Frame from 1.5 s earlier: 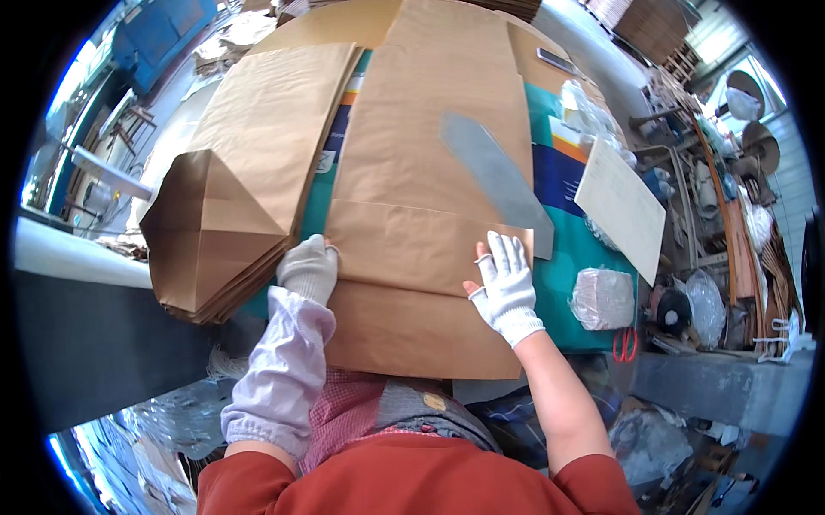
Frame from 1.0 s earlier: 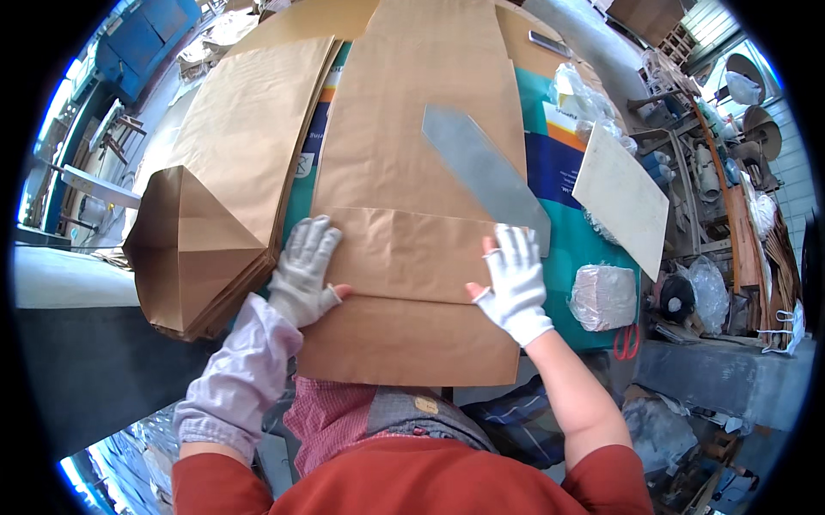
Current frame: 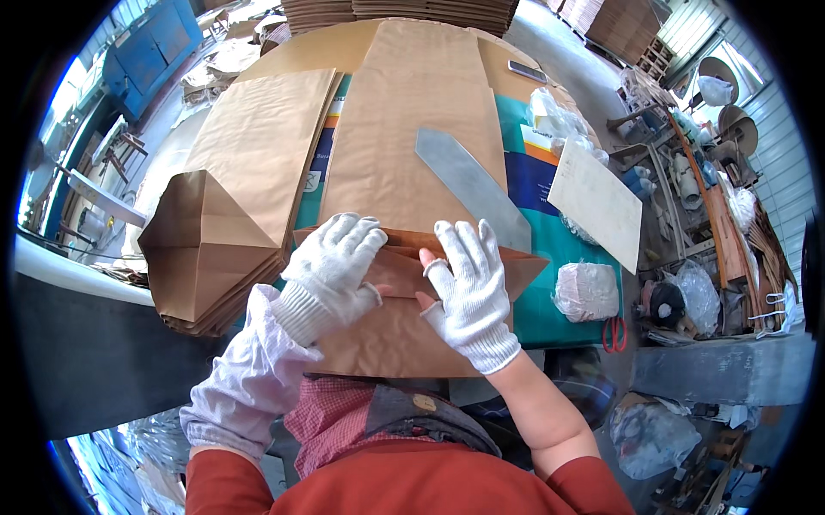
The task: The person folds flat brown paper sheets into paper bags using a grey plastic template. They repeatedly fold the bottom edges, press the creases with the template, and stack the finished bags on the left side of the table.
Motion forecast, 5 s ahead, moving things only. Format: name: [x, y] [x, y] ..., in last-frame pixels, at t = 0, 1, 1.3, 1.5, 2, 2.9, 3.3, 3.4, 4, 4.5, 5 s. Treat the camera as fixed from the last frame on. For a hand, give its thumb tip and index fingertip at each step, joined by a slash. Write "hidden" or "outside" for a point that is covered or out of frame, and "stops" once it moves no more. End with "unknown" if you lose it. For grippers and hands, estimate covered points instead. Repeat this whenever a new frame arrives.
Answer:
grey plastic template: [472, 184] [472, 184] [472, 184] [472, 184] [472, 184] [472, 184] [464, 172] [455, 170] [389, 292] [411, 293] [420, 296]
brown paper bag: [406, 167] [418, 197] [412, 195] [410, 193] [412, 201] [405, 187] [408, 185] [408, 180] [415, 182] stops
left hand: [375, 282]/[379, 234] [419, 347]/[434, 324] [451, 321]/[469, 292] [422, 276]/[426, 243] [387, 263]/[406, 240] [372, 322]/[359, 266] [409, 294]/[405, 240] [407, 292]/[400, 239] [355, 339]/[354, 304] [339, 337]/[346, 304] [342, 343]/[355, 308]
right hand: [429, 295]/[428, 254] [537, 288]/[497, 276] [479, 301]/[485, 270] [456, 309]/[472, 269] [461, 322]/[476, 284] [453, 246]/[469, 218] [492, 202]/[516, 192] [498, 194]/[511, 188] [450, 270]/[460, 267] [411, 312]/[418, 270] [417, 305]/[422, 273]

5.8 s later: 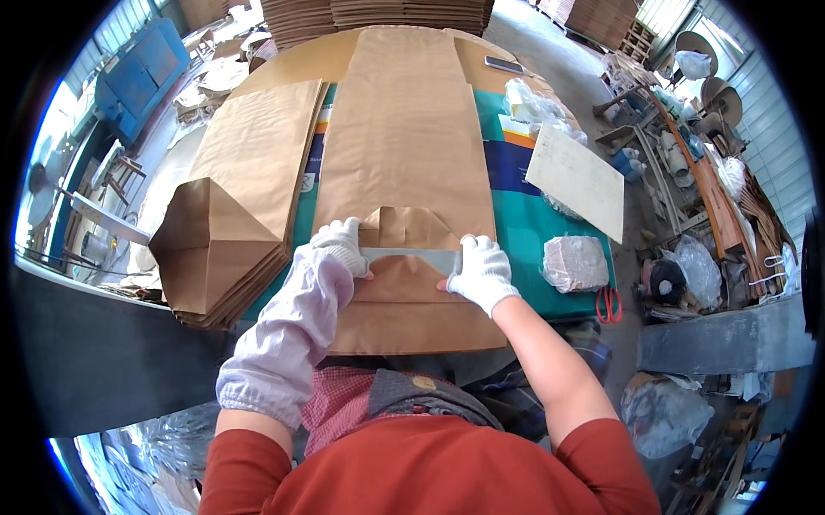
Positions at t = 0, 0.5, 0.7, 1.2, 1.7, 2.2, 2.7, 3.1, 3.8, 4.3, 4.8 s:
grey plastic template: [407, 257] [407, 257] [407, 257] [437, 184] [472, 179] stops
brown paper bag: [404, 167] [404, 167] [406, 162] [393, 174] [270, 158] [241, 194] [254, 172] stops
brown paper bag: hidden hidden hidden hidden [304, 170] [304, 170] [397, 187] [418, 193] [421, 196] [420, 188] [395, 159]
left hand: [368, 275]/[352, 231] [384, 310]/[396, 262] [383, 287]/[386, 247] [317, 273]/[315, 265] [168, 193]/[171, 190] [154, 246]/[152, 249] [328, 280]/[326, 253] [338, 274]/[336, 248] [336, 270]/[335, 246] [332, 272]/[332, 249] [313, 280]/[309, 281]
right hand: [441, 286]/[469, 246] [425, 302]/[426, 263] [431, 285]/[442, 247] [479, 218]/[491, 199] [348, 209]/[343, 184] [281, 257]/[278, 240] [495, 270]/[505, 266] [501, 270]/[502, 275] [494, 274]/[500, 273] [502, 276]/[501, 266] [493, 272]/[499, 270]

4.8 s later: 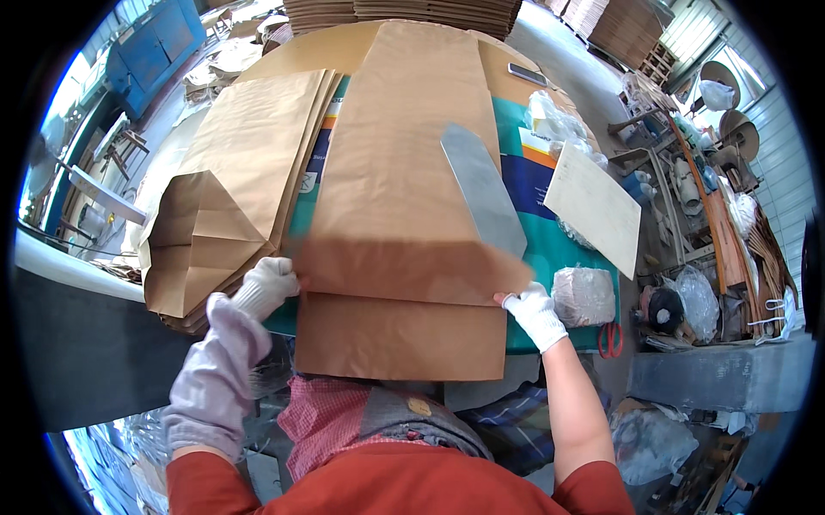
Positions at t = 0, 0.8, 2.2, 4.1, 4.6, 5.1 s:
brown paper bag: [404, 174] [392, 164] [409, 164] [403, 199] [403, 190] [398, 188]
left hand: [304, 290]/[300, 290] [313, 259]/[307, 266] [370, 295]/[377, 243] [431, 277]/[423, 246] [338, 307]/[337, 267] [362, 319]/[349, 266]
right hand: [495, 296]/[502, 293] [466, 288]/[468, 255] [427, 315]/[435, 271] [450, 315]/[464, 279] [420, 285]/[437, 246] [447, 251]/[460, 232]

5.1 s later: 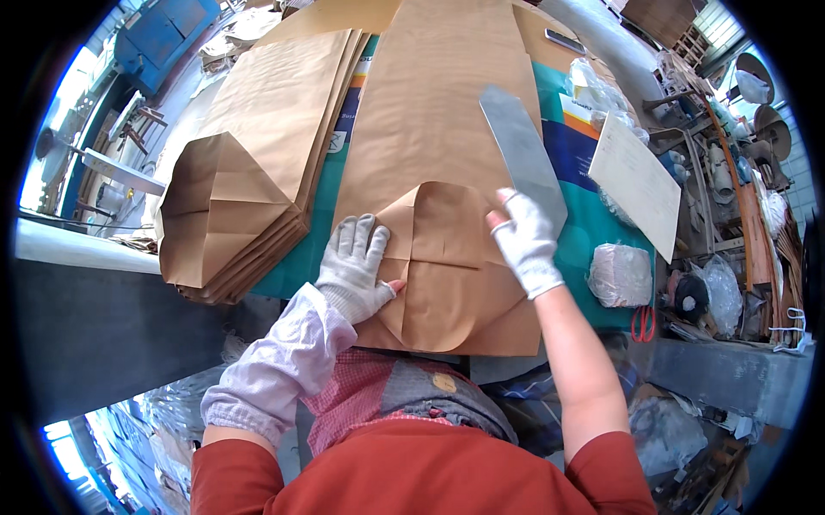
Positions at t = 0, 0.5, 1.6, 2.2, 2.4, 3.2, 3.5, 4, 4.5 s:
grey plastic template: [521, 154] [467, 151] [429, 262] [458, 268] [448, 273] [459, 263] [459, 263] [432, 263] [528, 170]
brown paper bag: [436, 148] [425, 147] [449, 147] [449, 147] [449, 147] [454, 127] [451, 136] [448, 140] [434, 121]
left hand: [393, 285]/[381, 229] [427, 257]/[422, 205] [364, 309]/[368, 273] [364, 316]/[379, 279] [374, 308]/[386, 280] [399, 243]/[394, 204] [405, 294]/[420, 244] [351, 265]/[335, 230] [335, 224]/[343, 222]
right hand: [487, 217]/[501, 197] [535, 179]/[536, 168] [449, 280]/[451, 245] [435, 287]/[445, 243] [475, 277]/[467, 261] [483, 248]/[504, 233] [465, 298]/[470, 252] [484, 261]/[508, 231] [522, 272]/[531, 260]

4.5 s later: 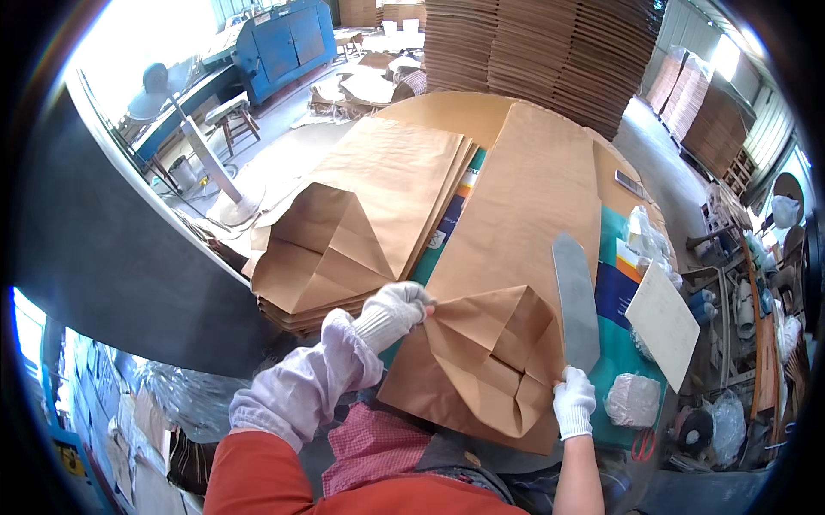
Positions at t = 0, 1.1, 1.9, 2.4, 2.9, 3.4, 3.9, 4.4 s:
brown paper bag: [516, 245] [385, 200] stops
brown paper bag: hidden [514, 279] [520, 288] [519, 287] [517, 256] [514, 251] [528, 252] [524, 255]
left hand: [421, 307]/[428, 308] [350, 302]/[354, 271] [411, 325]/[419, 302] [393, 333]/[425, 316] [417, 314]/[406, 318] [421, 312]/[413, 313] [438, 305]/[449, 279] [435, 343]/[449, 294]
right hand: [553, 384]/[562, 375] [534, 378]/[560, 362] [559, 389]/[572, 382] [559, 396]/[564, 389] [564, 376]/[573, 387] [566, 377]/[580, 373] [511, 359]/[533, 328] [536, 372]/[560, 342]

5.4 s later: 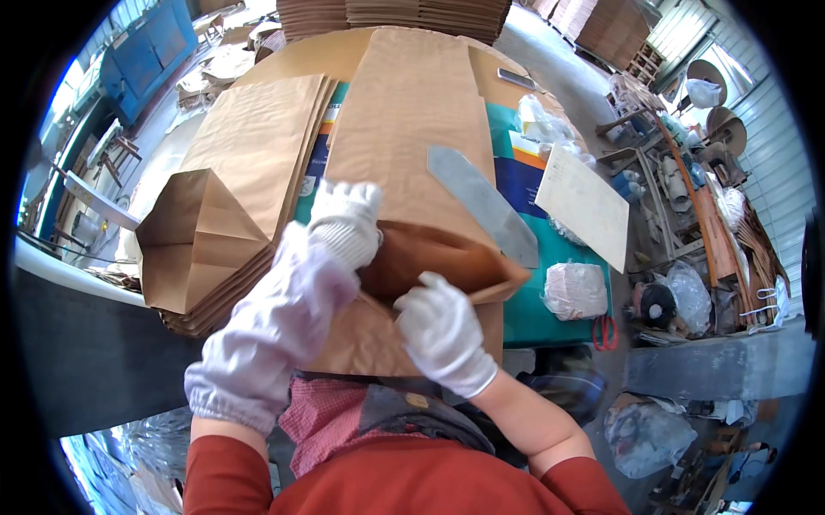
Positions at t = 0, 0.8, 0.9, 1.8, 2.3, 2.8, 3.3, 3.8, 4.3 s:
grey plastic template: [483, 203] [483, 203] [483, 203] [483, 203] [483, 203] [470, 197] [396, 298] stops
brown paper bag: [407, 174] [402, 190] [403, 191] [396, 199] [399, 191] [400, 194] [406, 189] stops
left hand: [366, 229]/[368, 194] [448, 337]/[458, 313] [449, 329]/[453, 307] [307, 240]/[324, 225] [350, 314]/[346, 265] [383, 307]/[377, 253] [323, 326]/[301, 291] [348, 340]/[348, 305] [335, 338]/[342, 307]
right hand: [409, 328]/[405, 319] [508, 283]/[482, 271] [471, 303]/[473, 270] [432, 306]/[446, 267] [418, 280]/[433, 243] [490, 223]/[515, 208] [446, 278]/[453, 275] [433, 271]/[440, 270] [398, 319]/[403, 275]

